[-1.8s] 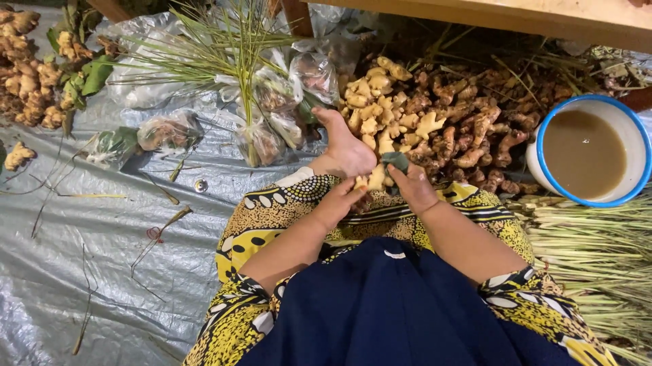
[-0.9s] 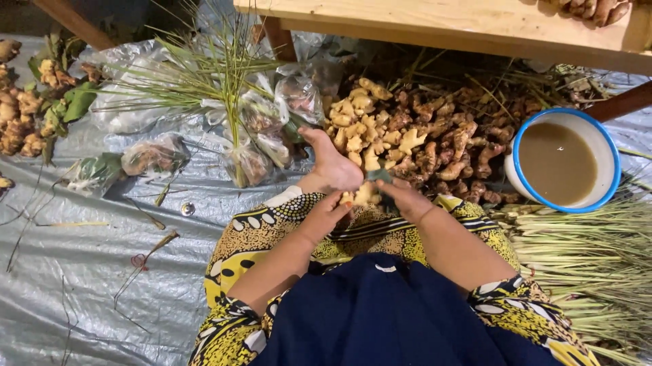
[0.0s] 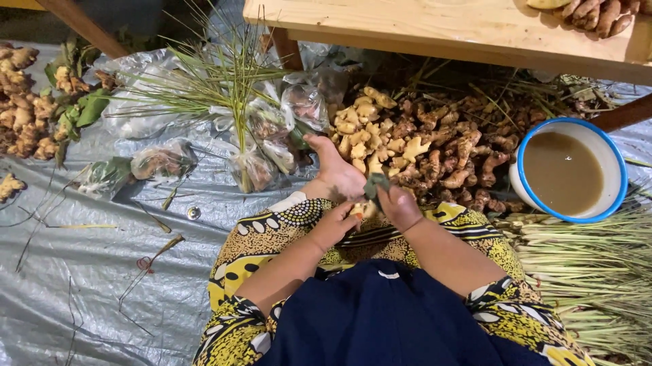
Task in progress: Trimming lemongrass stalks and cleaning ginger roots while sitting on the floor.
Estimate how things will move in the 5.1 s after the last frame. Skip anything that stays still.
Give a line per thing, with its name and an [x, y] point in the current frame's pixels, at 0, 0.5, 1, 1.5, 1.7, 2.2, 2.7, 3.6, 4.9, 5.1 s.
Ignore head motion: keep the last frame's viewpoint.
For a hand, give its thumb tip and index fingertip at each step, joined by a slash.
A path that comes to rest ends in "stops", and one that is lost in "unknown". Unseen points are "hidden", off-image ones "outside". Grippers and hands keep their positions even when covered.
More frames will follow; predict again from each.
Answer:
dark green scouring pad: [376, 185] [370, 183] [400, 164] [358, 206] [375, 186] [362, 173] [380, 193] [362, 192] [373, 179] [380, 180]
pale knobby ginger piece: [364, 209] [364, 198] [356, 198] [361, 202] [363, 204] [357, 193] [360, 193] [352, 202] [366, 191] [366, 192]
left hand: [358, 213]/[366, 210] [353, 204]/[357, 196] [344, 201]/[349, 193] [353, 216]/[357, 202] [355, 206]/[360, 202] [352, 199]/[354, 194] [354, 202]/[356, 196] [362, 205]/[358, 195] [359, 197]/[357, 191] [359, 197]/[356, 190]
right hand: [372, 190]/[382, 206] [361, 198]/[366, 184] [398, 169]/[398, 162] [366, 195]/[357, 191] [387, 176]/[379, 170] [376, 189]/[378, 164] [365, 193]/[372, 183] [366, 191]/[363, 171] [370, 185]/[380, 178] [366, 186]/[379, 176]

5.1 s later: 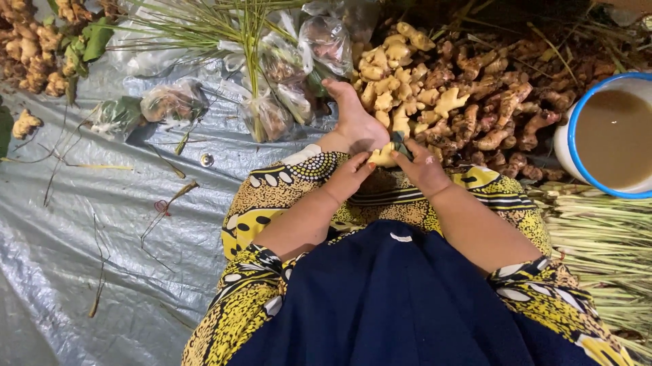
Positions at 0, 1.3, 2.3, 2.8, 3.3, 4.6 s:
dark green scouring pad: [399, 144] [380, 147] [368, 163] [398, 139] [395, 141] [408, 139]
pale knobby ginger piece: [383, 157] [381, 167] [372, 177] [376, 162] [381, 163] [377, 156]
left hand: [375, 162]/[372, 153] [376, 169]/[373, 160] [374, 187]/[379, 174] [374, 181]/[377, 155] [380, 175]/[377, 150] [365, 163]/[369, 144]
right hand: [384, 150]/[399, 139] [388, 153]/[383, 147] [388, 170]/[369, 148] [390, 138]/[398, 158] [385, 145]/[397, 144] [405, 134]/[410, 131]

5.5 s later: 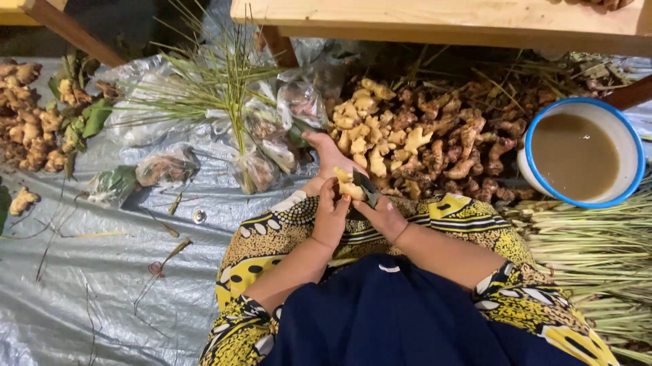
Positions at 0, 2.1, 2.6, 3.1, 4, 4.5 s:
dark green scouring pad: [365, 188] hidden hidden outside [463, 111] [416, 124]
pale branched ginger piece: [417, 139] [417, 139] [417, 139] [417, 139] [417, 139] [402, 161]
left hand: [347, 193]/[336, 177] [359, 185]/[358, 175] [359, 185]/[360, 175] [360, 183]/[361, 175] [362, 187]/[362, 179] [361, 188]/[361, 181]

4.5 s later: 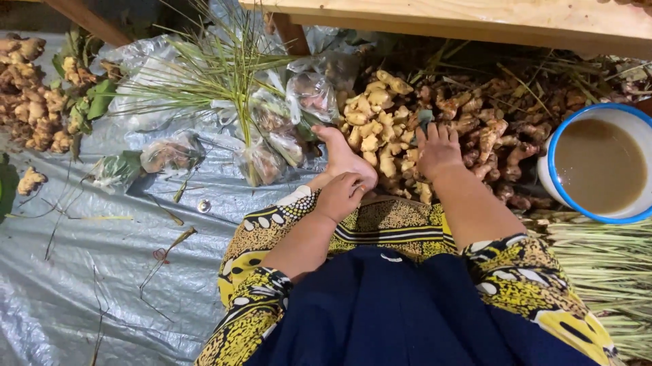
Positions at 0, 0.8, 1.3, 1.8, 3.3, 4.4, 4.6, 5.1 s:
dark green scouring pad: [425, 119] [382, 184] [405, 172] [389, 202] [380, 210] [397, 179] [358, 210] [382, 193]
pale branched ginger piece: [415, 158] [382, 193] [372, 192] [372, 199] [364, 200] [367, 202] [367, 199] [365, 195]
left hand: [363, 187]/[363, 179] [373, 194]/[372, 185] [371, 206]/[370, 201] [375, 214]/[376, 208] [367, 202]/[377, 196] [360, 196]/[367, 193] [352, 196]/[360, 195] [358, 194]/[361, 184]
right hand: [420, 152]/[419, 130] [398, 195]/[393, 177] [414, 189]/[407, 176] [382, 203]/[377, 191] [389, 203]/[376, 191] [400, 187]/[393, 179] [374, 211]/[359, 196] [383, 196]/[379, 193]

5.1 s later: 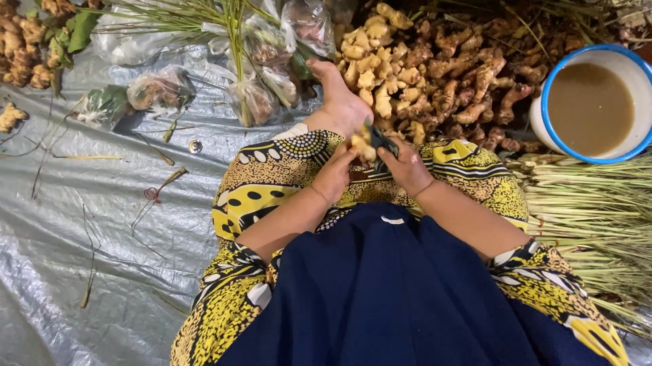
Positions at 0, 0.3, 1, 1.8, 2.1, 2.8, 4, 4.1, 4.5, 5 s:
dark green scouring pad: [381, 143] [389, 129] [381, 153] [370, 156] [380, 150] [385, 145] [400, 139] [405, 140] [391, 156] [395, 168]
pale branched ginger piece: [363, 146] [356, 145] [369, 163] [367, 163] [367, 163] [371, 154] [378, 159] [377, 154] [369, 157] [375, 162]
left hand: [356, 142]/[360, 134] [367, 154]/[360, 139] [372, 169]/[370, 154] [365, 164]/[365, 136] [374, 169]/[369, 135] [369, 158]/[368, 147] [371, 168]/[371, 155] [367, 163]/[367, 152] [364, 162]/[367, 152] [374, 172]/[375, 158]
right hand: [381, 146]/[378, 144] [394, 137]/[387, 137] [381, 167]/[381, 157] [373, 165]/[373, 145] [381, 154]/[378, 154] [387, 145]/[382, 138] [409, 131]/[402, 128] [410, 132]/[404, 126] [392, 147]/[386, 142] [389, 158]/[383, 153]

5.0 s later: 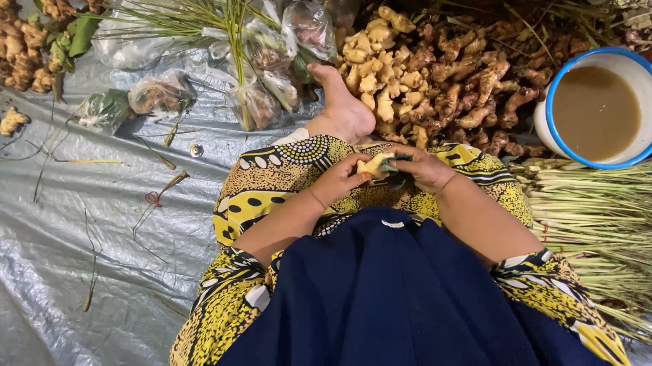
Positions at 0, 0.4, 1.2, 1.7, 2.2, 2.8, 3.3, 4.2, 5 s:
dark green scouring pad: [395, 171] [399, 177] [380, 163] [392, 139] [390, 150] [382, 157] [380, 160] [384, 171] [371, 155]
pale branched ginger piece: [375, 166] [376, 170] [365, 166] [378, 162] [361, 163] [369, 168] [367, 170] [378, 170] [363, 161]
left hand: [374, 175]/[375, 162] [371, 180]/[374, 167] [368, 172]/[368, 160] [370, 165]/[376, 148] [355, 156]/[360, 154] [361, 177]/[371, 153] [366, 168]/[366, 163] [367, 175]/[381, 151] [369, 165]/[365, 154]
right hand: [389, 161]/[383, 156] [394, 169]/[388, 164] [386, 156]/[379, 144] [393, 149]/[388, 140] [386, 153]/[386, 142] [380, 144]/[384, 143] [381, 156]/[373, 148] [384, 152]/[376, 157] [376, 158]/[367, 145]

